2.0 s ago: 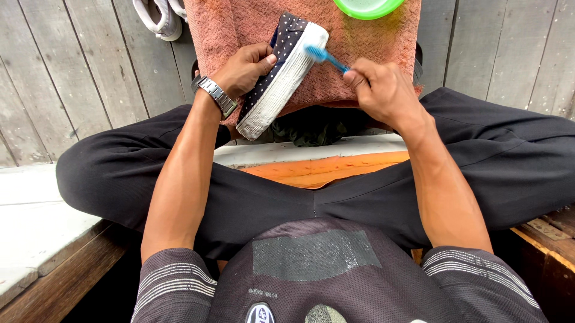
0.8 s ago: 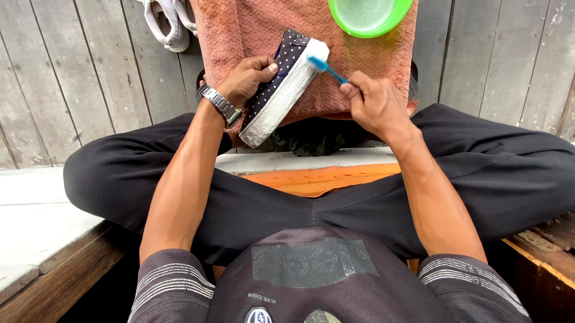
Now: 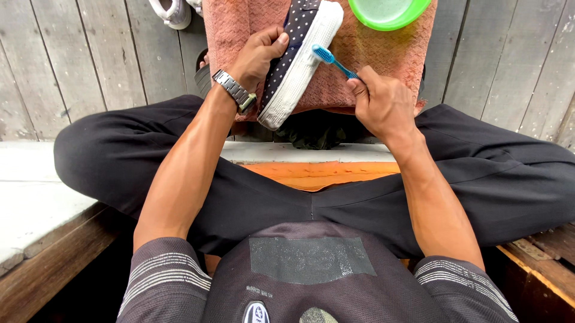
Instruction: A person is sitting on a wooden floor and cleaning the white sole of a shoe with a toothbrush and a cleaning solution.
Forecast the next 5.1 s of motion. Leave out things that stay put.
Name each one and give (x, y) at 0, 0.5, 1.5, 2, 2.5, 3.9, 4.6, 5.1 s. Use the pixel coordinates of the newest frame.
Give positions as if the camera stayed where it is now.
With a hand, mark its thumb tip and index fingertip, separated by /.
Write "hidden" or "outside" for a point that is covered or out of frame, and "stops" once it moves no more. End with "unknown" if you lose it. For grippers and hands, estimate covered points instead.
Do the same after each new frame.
blue toothbrush: (340, 66) (319, 91) (312, 96) (301, 106) (300, 108) (290, 126) (290, 124) (299, 112)
right hand: (350, 79)/(365, 89) (333, 102)/(345, 109) (324, 105)/(342, 109) (315, 116)/(331, 123) (315, 119)/(330, 125) (304, 135)/(318, 138) (304, 132)/(320, 136) (312, 122)/(329, 130)

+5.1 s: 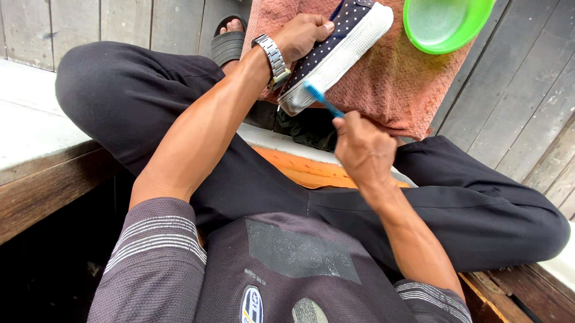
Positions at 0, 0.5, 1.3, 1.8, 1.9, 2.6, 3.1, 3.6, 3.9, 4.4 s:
navy polka-dot shoe with white sole: (336, 52) (336, 53) (333, 55) (330, 57) (331, 59) (334, 60) (333, 62) (329, 66) stops
blue toothbrush: (328, 105) (311, 117) (325, 108) (344, 95) (347, 95) (361, 82) (358, 86) (368, 81) (365, 82) (361, 82)
left hand: (333, 25)/(332, 36) (333, 25)/(331, 36) (330, 25)/(326, 39) (330, 26)/(326, 40) (331, 27)/(327, 40) (342, 29)/(331, 40) (336, 30)/(329, 38) (332, 42)/(325, 48) stops
right hand: (338, 118)/(352, 130) (322, 128)/(335, 137) (334, 120)/(347, 132) (351, 110)/(362, 124) (353, 110)/(364, 122) (366, 97)/(373, 110) (367, 99)/(372, 115) (374, 93)/(376, 106) (373, 94)/(372, 107) (366, 94)/(368, 102)

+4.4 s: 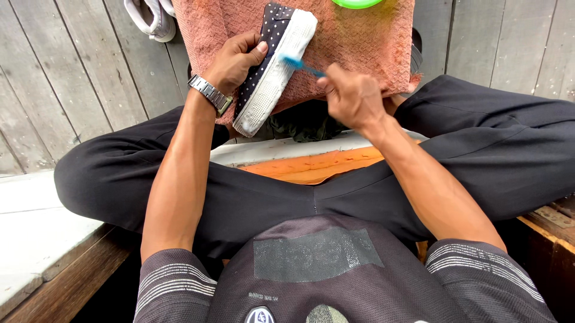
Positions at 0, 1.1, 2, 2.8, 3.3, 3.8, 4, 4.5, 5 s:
blue toothbrush: (311, 70) (328, 46) (331, 26) (332, 27) (330, 39) (304, 74) (313, 60) (307, 71) (309, 79)
left hand: (267, 46)/(264, 56) (268, 47)/(263, 58) (269, 46)/(264, 57) (268, 44)/(264, 57) (268, 46)/(265, 56) (268, 45)/(266, 53) (266, 44)/(260, 54) (267, 41)/(259, 51) (253, 25)/(259, 30)
right hand: (320, 79)/(328, 85) (339, 58)/(347, 69) (345, 40)/(353, 54) (344, 40)/(354, 57) (340, 53)/(352, 66) (317, 84)/(332, 88) (324, 72)/(340, 81) (319, 81)/(336, 86) (320, 89)/(341, 94)

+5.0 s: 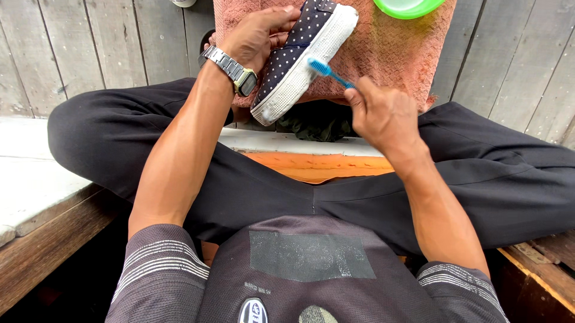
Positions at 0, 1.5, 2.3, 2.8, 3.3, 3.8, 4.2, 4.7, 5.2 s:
blue toothbrush: (337, 77) (355, 61) (362, 58) (345, 71) (331, 89) (337, 80) (327, 102) (327, 103) (321, 112)
left hand: (294, 9)/(298, 15) (314, 34)/(297, 50) (309, 12)/(314, 38) (307, 23)/(305, 45) (304, 23)/(304, 45) (306, 18)/(306, 42) (307, 18)/(303, 42) (308, 16)/(306, 41) (310, 16)/(295, 41)
right hand: (347, 90)/(365, 98) (365, 77)/(378, 85) (373, 74)/(382, 91) (356, 85)/(371, 99) (343, 103)/(359, 115) (350, 96)/(371, 113) (337, 113)/(354, 125) (339, 115)/(354, 124) (333, 124)/(353, 133)

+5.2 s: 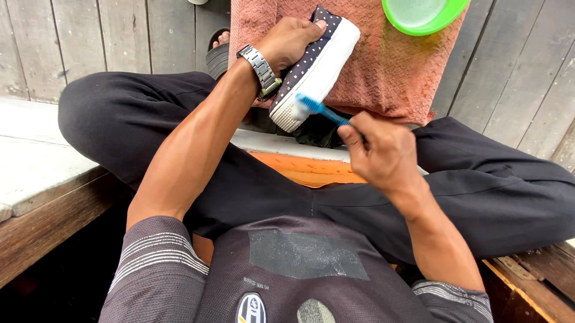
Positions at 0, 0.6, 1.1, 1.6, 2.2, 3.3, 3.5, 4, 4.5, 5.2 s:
navy polka-dot shoe with white sole: (314, 68) (316, 70) (315, 69) (316, 69) (325, 68) (323, 51) (320, 65) (315, 58) (317, 52) (316, 45)
blue toothbrush: (331, 115) (345, 99) (328, 128) (344, 98) (360, 87) (395, 83) (368, 101) (361, 73) (363, 74) (358, 79)
left hand: (326, 23)/(309, 45) (325, 24)/(318, 49) (325, 23)/(318, 49) (323, 25)/(321, 47) (332, 32)/(323, 45) outside/(326, 24) (332, 10)/(321, 33) (323, 4)/(319, 28) outside/(320, 23) outside/(319, 8)
right hand: (343, 128)/(360, 138) (357, 115)/(372, 128) (345, 137)/(355, 144) (360, 113)/(373, 121) (371, 104)/(378, 112) (403, 104)/(405, 114) (378, 119)/(379, 121) (370, 96)/(374, 111) (371, 98)/(373, 110) (367, 101)/(368, 109)

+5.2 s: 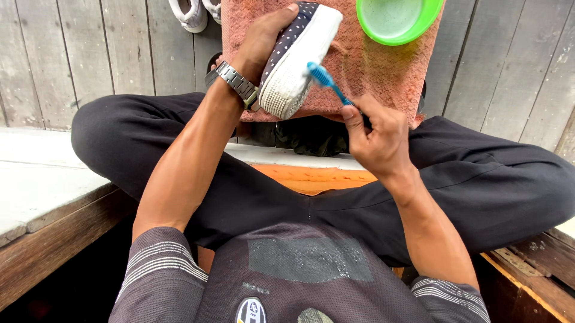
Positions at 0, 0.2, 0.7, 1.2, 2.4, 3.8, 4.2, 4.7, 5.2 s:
navy polka-dot shoe with white sole: (298, 60) (299, 59) (296, 57) (295, 58) (296, 59) (281, 27) (280, 8) (275, 5) (286, 13)
blue toothbrush: (336, 88) (334, 95) (335, 87) (332, 88) (341, 71) (343, 75) (351, 69) (348, 66) (350, 59)
left hand: (296, 7)/(298, 28) (296, 7)/(298, 30) (290, 6)/(290, 29) (290, 9)/(289, 31) (290, 8)/(290, 28) outside outside (276, 4)/outside (296, 21)/outside
right hand: (346, 107)/(349, 115) (345, 114)/(353, 124) (345, 106)/(353, 115) (343, 107)/(352, 114) (350, 91)/(357, 106) (353, 98)/(361, 111) (356, 94)/(364, 108) (355, 89)/(362, 104) (356, 83)/(363, 99)

